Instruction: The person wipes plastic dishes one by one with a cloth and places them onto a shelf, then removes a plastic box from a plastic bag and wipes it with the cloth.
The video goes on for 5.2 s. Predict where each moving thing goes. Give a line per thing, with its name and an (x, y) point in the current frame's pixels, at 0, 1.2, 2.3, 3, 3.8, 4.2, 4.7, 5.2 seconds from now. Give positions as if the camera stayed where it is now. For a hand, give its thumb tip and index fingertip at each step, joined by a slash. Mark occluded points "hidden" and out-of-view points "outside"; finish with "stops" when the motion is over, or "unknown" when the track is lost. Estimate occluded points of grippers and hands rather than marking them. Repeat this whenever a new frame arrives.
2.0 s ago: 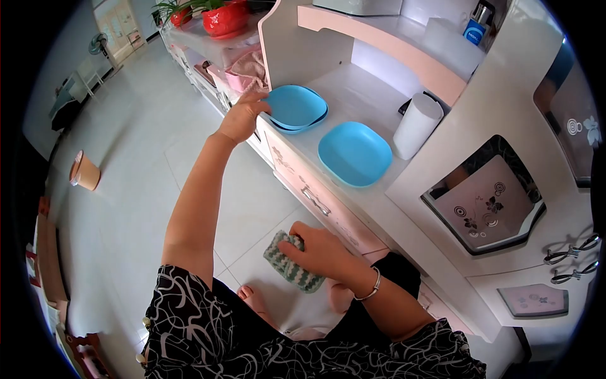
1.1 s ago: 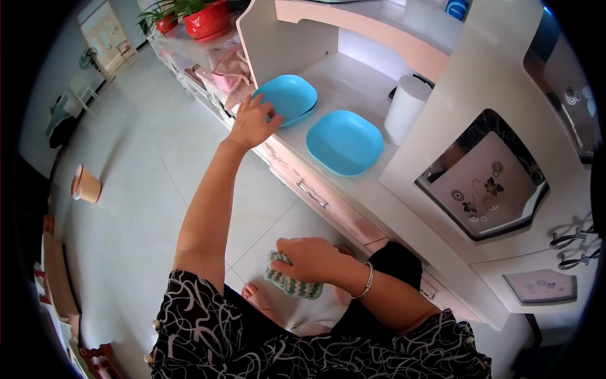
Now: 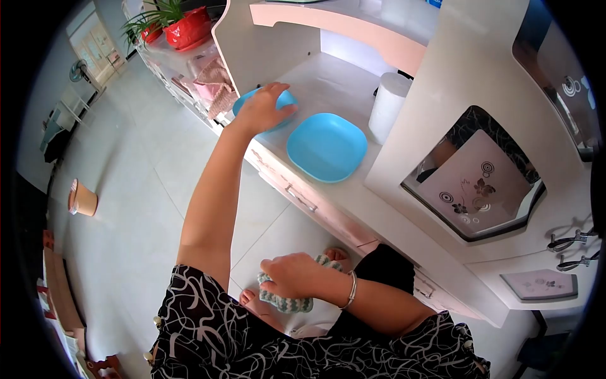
green and white striped cloth: (287, 296) (289, 298) (266, 234) (266, 246) (266, 257) (262, 255) (274, 247) (264, 242)
blue plastic dish: (327, 147) (325, 150) (224, 234) (240, 242) (242, 233) (243, 252) (263, 261) (256, 252)
left hand: (297, 112)/(290, 87) (297, 174)/(301, 173) (207, 238)/(205, 237) (209, 262)/(205, 265) (252, 282)/(250, 275) (202, 243)/(211, 231) (228, 249)/(246, 240) (220, 244)/(229, 237)
right hand: (266, 285)/(276, 274) (268, 288)/(276, 276) (280, 214)/(279, 208) (265, 223)/(267, 229) (256, 242)/(269, 232) (252, 243)/(262, 230) (249, 256)/(243, 241) (268, 248)/(266, 238)

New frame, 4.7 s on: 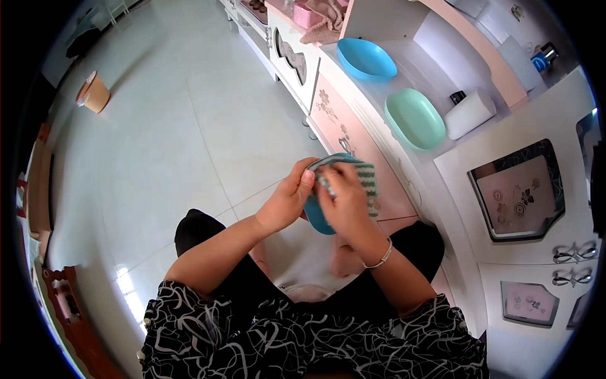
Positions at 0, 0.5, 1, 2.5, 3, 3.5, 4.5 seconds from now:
green and white striped cloth: (354, 183) (340, 176) (338, 172) (330, 202) (311, 190) (400, 157) (368, 190)
blue plastic dish: (322, 197) (309, 187) (311, 190) (293, 159) (328, 160) (309, 181) (343, 69)
left hand: (312, 167)/(322, 168) (285, 163)/(292, 161) (290, 170)/(299, 159) (265, 148)/(269, 154) (294, 152)/(307, 156) (283, 161)/(289, 161) (307, 57)/(311, 65)
right hand: (320, 185)/(322, 167) (341, 183)/(345, 172) (331, 171)/(345, 158) (337, 190)/(341, 160) (312, 202)/(312, 176) (393, 158)/(410, 141) (368, 167)/(370, 164)

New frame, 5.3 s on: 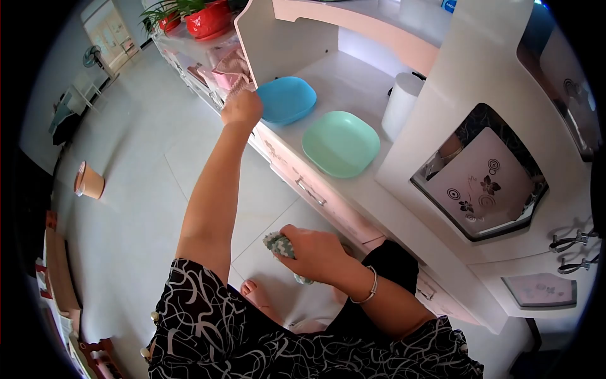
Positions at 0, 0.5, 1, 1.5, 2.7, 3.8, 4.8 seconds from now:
green and white striped cloth: (281, 246) (276, 261) (278, 267) (277, 270) (261, 246) (246, 236) (264, 266)
mint green plastic dish: (341, 144) (341, 144) (340, 143) (344, 138) (254, 263) hidden (254, 233)
left hand: (252, 100)/(249, 102) (313, 169)/(322, 167) (312, 173)/(316, 172) (319, 162)/(323, 157) (230, 260)/(236, 257) (235, 229)/(251, 229) (204, 215)/(220, 219)
right hand: (279, 254)/(287, 238) (283, 270)/(289, 255) (288, 277)/(290, 261) (286, 281)/(290, 265) (248, 248)/(254, 224) (246, 264)/(236, 236) (260, 267)/(257, 250)

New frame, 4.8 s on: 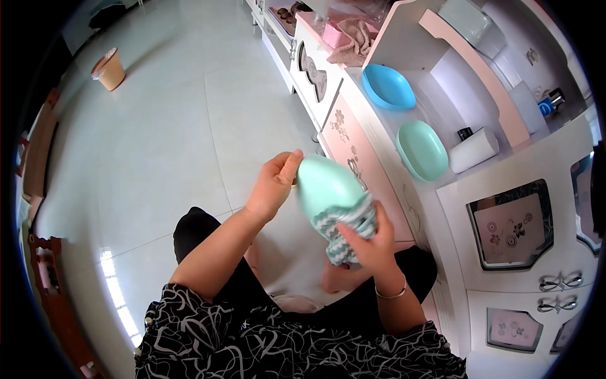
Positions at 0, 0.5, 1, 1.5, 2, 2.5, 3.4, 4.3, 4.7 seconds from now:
green and white striped cloth: (348, 227) (325, 201) (334, 207) (320, 223) (332, 221) (356, 207) (345, 214) stops
mint green plastic dish: (329, 191) (330, 173) (343, 189) (343, 205) (318, 252) (329, 205) (324, 197) (327, 198) (317, 204)
left hand: (298, 149)/(305, 162) (296, 165)/(333, 177) (322, 185)/(329, 171) (321, 184)/(328, 181) (322, 219)/(328, 217) (312, 181)/(319, 168) (304, 176)/(305, 172) (307, 174)/(312, 169) (314, 185)/(320, 189)
right hand: (342, 227)/(348, 209) (328, 238)/(320, 223) (325, 243)/(318, 216) (308, 250)/(311, 230) (337, 232)/(337, 200) (354, 197)/(363, 189) (344, 200)/(349, 195) stops

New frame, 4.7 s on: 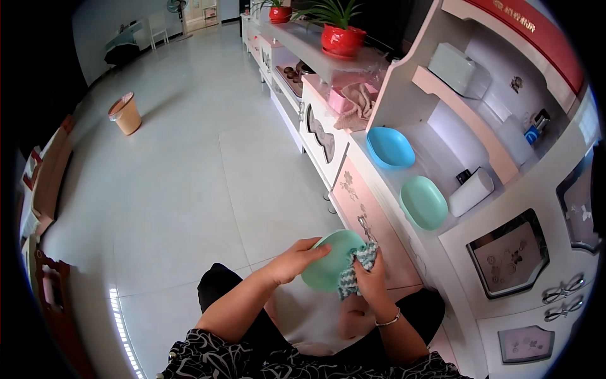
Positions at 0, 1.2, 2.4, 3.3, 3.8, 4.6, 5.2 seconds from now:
green and white striped cloth: (356, 266) (324, 263) (362, 265) (363, 275) (347, 283) (344, 287) (340, 290)
mint green plastic dish: (332, 261) (346, 249) (328, 264) (392, 140) (389, 148) stops
left hand: (330, 246)/(334, 248) (316, 228)/(329, 235) (315, 242)/(317, 235) (364, 130)/(361, 139) (371, 129)/(360, 141) (424, 226)/(429, 220) (414, 222)/(417, 220)
right hand: (356, 259)/(362, 252) (314, 291)/(316, 270) (355, 262)/(363, 248) (364, 281)/(370, 271) (352, 292)/(359, 281) (355, 293)/(354, 287) (352, 296)/(351, 288)

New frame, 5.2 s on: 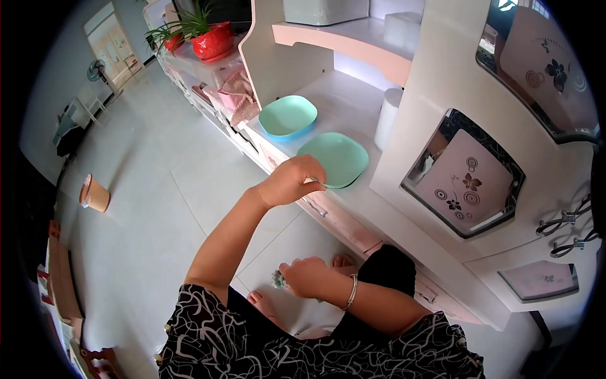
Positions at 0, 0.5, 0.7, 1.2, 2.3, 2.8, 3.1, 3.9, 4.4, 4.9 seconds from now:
green and white striped cloth: (279, 279) (290, 274) (292, 251) (262, 250) (252, 262) (282, 251) (265, 255) (258, 249) (275, 231) (283, 244)
mint green plastic dish: (333, 158) (304, 137) (257, 189) (261, 279) hidden (265, 267) (258, 232) (286, 247) (278, 255) (270, 254)
left hand: (320, 186)/(319, 183) (278, 155)/(276, 157) (230, 197)/(232, 200) (244, 272)/(249, 264) (241, 248)/(260, 248) (223, 247)/(248, 252) (227, 235)/(245, 231) (235, 239)/(258, 232) (243, 235)/(253, 230) (232, 244)/(239, 236)
right hand: (293, 281)/(291, 273) (285, 278)/(292, 264) (284, 248)/(293, 234) (256, 250)/(257, 238) (253, 288)/(234, 262) (269, 232)/(273, 236) (260, 261)/(262, 245) (260, 269)/(252, 248) (281, 240)/(275, 213) (275, 238)/(283, 230)

